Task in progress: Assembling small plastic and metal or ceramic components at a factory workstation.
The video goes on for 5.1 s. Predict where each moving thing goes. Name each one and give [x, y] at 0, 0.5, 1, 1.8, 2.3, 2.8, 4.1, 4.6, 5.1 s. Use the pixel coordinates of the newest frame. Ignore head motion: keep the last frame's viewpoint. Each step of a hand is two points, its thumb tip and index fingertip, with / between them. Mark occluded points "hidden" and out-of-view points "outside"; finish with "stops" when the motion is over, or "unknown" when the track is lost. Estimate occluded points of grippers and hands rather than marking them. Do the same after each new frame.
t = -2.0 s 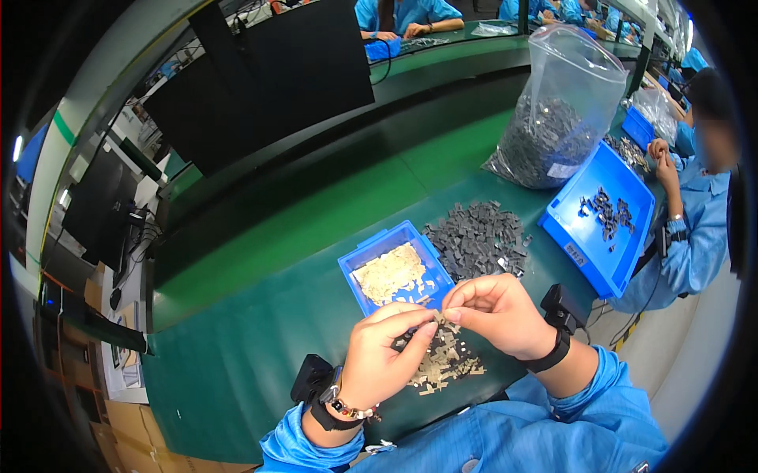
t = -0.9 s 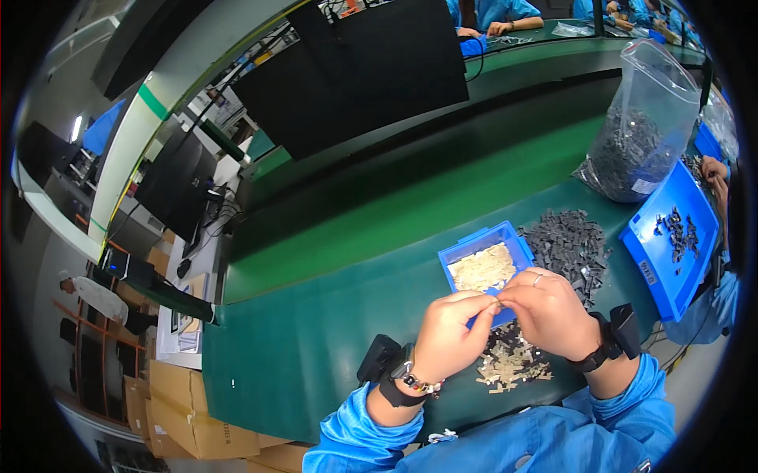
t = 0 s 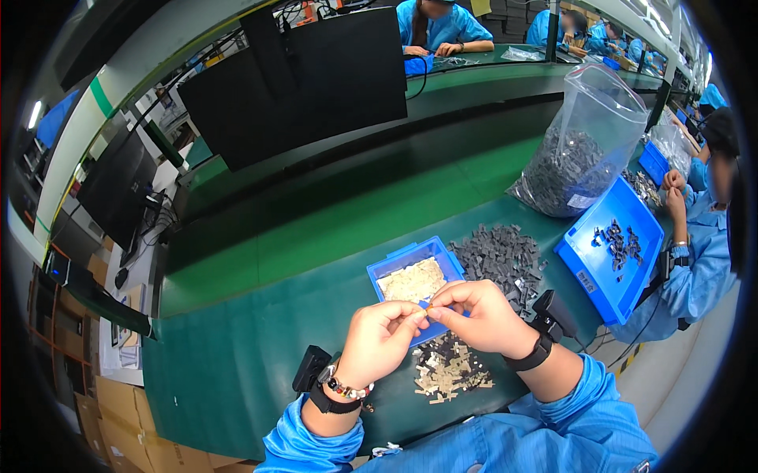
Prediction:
small black flexible strip with tan backing: [425, 310] [429, 308] [432, 311] [443, 305] [430, 308] [449, 332] [432, 319] [450, 312] [450, 323]
small dark plastic housing: hidden hidden hidden hidden hidden hidden [538, 270] [477, 309] [467, 319]
left hand: [418, 316]/[423, 316] [424, 316]/[424, 310] [424, 318]/[427, 315] [393, 307]/[397, 302] [421, 318]/[428, 312] [435, 338]/[441, 335] [427, 328]/[433, 325] [458, 341]/[457, 315] [436, 329]/[443, 321]
right hand: [429, 318]/[427, 314] [433, 315]/[432, 314] [436, 317]/[433, 317] [448, 312]/[448, 308] [442, 327]/[440, 319] [462, 334]/[462, 332] [529, 278]/[535, 240] [458, 333]/[472, 302] [465, 332]/[465, 326]

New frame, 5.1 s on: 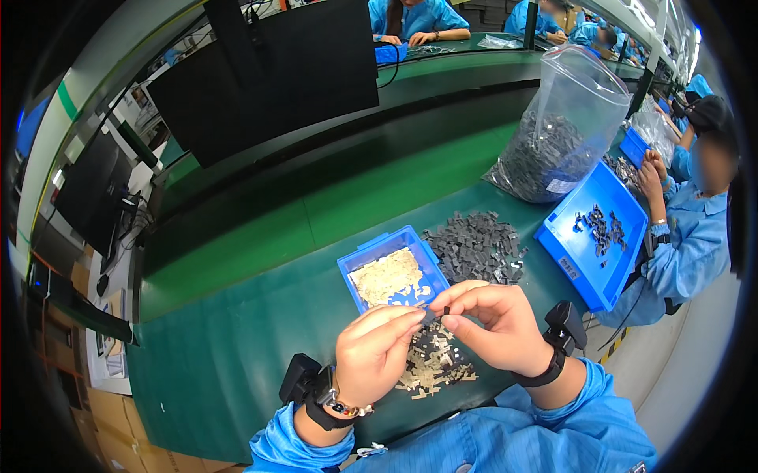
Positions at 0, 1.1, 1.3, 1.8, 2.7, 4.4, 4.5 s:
small dark plastic housing: [445, 311] [437, 313] [437, 313] [438, 311] [425, 341] hidden hidden
left hand: [413, 323]/[420, 314] [410, 326]/[420, 314] [411, 326]/[419, 315] [412, 324]/[420, 316] [424, 362]/[416, 327] [395, 320]/[402, 310] [396, 319]/[402, 311]
right hand: [443, 325]/[443, 319] [438, 327]/[436, 321] [438, 328]/[435, 323] [434, 325]/[435, 321] [435, 370]/[420, 358] [468, 360]/[464, 349] [464, 362]/[461, 351]

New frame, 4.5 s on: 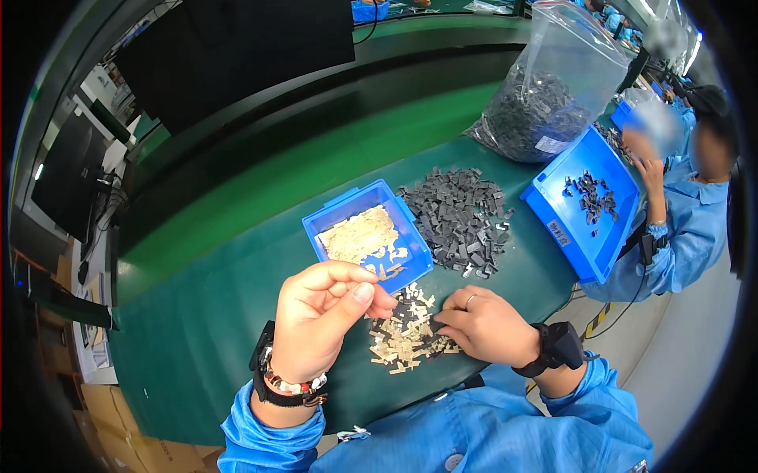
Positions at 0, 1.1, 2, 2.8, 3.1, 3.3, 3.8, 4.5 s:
small black flexible strip with tan backing: [436, 324] [422, 305] [399, 302] [385, 279] [379, 279] [378, 277] [363, 266] [370, 267]
left hand: [363, 286]/[370, 276] [407, 309]/[416, 286] [389, 309]/[406, 311] [381, 291]/[390, 287] [378, 288]/[383, 281] [376, 287]/[379, 281] [355, 272]/[360, 269] [359, 269]/[357, 264]
right hand: [445, 333]/[441, 320] [438, 309]/[437, 302] [404, 298]/[391, 288] [395, 279]/[392, 267] [397, 288]/[384, 277] [398, 290]/[385, 277] [396, 250]/[396, 248] [382, 273]/[375, 268]

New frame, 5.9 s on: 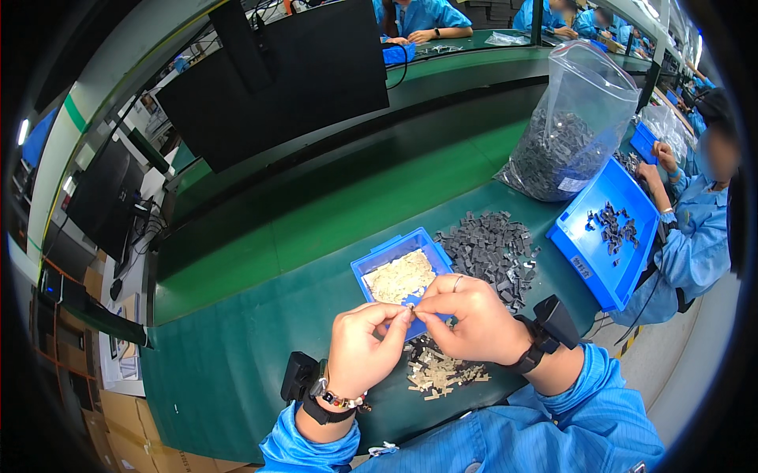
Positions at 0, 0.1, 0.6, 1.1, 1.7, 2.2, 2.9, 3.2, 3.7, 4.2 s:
small black flexible strip with tan backing: [412, 310] [412, 310] [436, 294] [429, 321] [441, 327] [433, 309] [448, 322] [436, 320] stops
small dark plastic housing: hidden hidden hidden hidden hidden [527, 236] [461, 306] [460, 314] [446, 315] [449, 313]
left hand: [405, 315]/[409, 311] [406, 314]/[409, 312] [385, 299]/[387, 295] [421, 324]/[430, 334] [436, 340]/[439, 334] [426, 324]/[425, 315] [435, 335]/[439, 322] [417, 327]/[426, 318] unknown
right hand: [426, 317]/[420, 316] [426, 317]/[421, 317] [447, 302]/[442, 299] [452, 334]/[440, 324] [446, 329]/[444, 324] [544, 254]/[535, 237] [457, 332]/[462, 308] [458, 326]/[453, 320] [444, 326]/[442, 323] [449, 325]/[446, 323]

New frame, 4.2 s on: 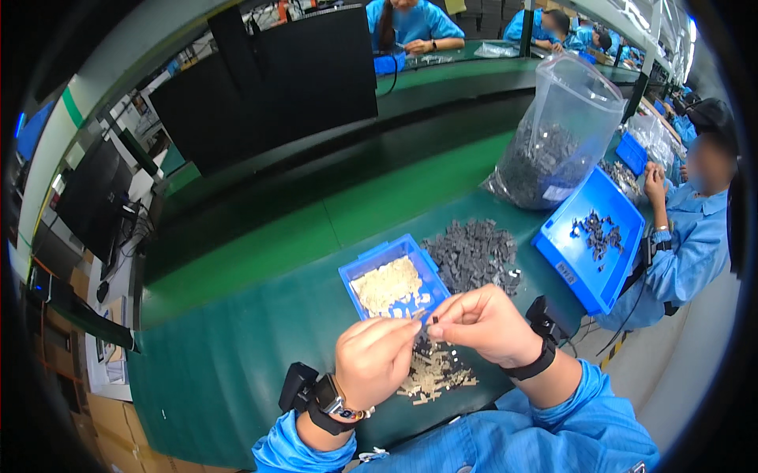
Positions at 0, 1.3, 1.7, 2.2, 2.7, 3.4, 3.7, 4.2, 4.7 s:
small black flexible strip with tan backing: hidden hidden hidden hidden [452, 340] [456, 343] [434, 338] [411, 326] [410, 336]
left hand: [406, 335]/[415, 326] [449, 363]/[433, 365] [398, 328]/[390, 327] [378, 320]/[375, 319] [387, 320]/[382, 320] [405, 331]/[401, 328] [422, 345]/[422, 337] [409, 334]/[413, 334] [403, 340]/[407, 342]
right hand: [435, 333]/[432, 330] [473, 348]/[470, 342] [593, 263]/[595, 242] [457, 349]/[454, 337] [462, 347]/[460, 344] [466, 342]/[461, 338] [452, 342]/[445, 339] [424, 331]/[414, 316] [424, 331]/[417, 327]

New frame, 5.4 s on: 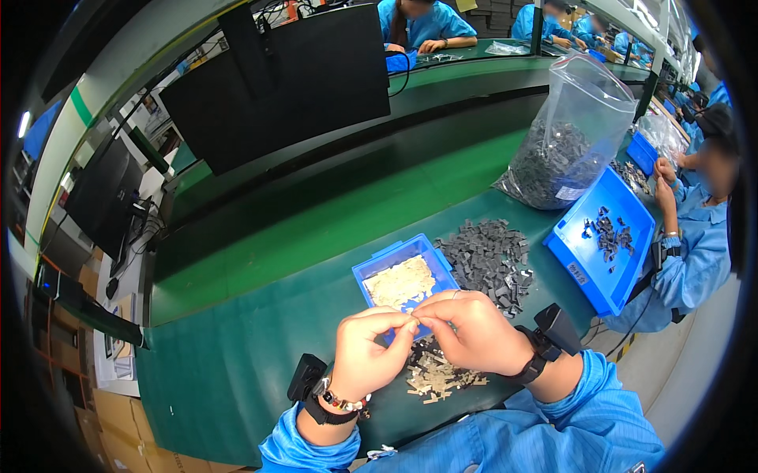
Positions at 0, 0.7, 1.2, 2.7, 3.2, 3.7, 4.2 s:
small black flexible strip with tan backing: [413, 315] [398, 306] [412, 312] [413, 320] [416, 331] [427, 354] [441, 339]
left hand: [413, 326]/[417, 325] [397, 311]/[403, 315] [402, 316]/[405, 319] [405, 328]/[406, 327] [414, 335]/[415, 330] [421, 360]/[422, 356] [386, 311]/[391, 308]
right hand: [429, 323]/[418, 317] [434, 296]/[425, 291] [415, 317]/[409, 317] [422, 330]/[422, 327] [425, 333]/[422, 333] [435, 355]/[432, 355] [447, 346]/[443, 343]

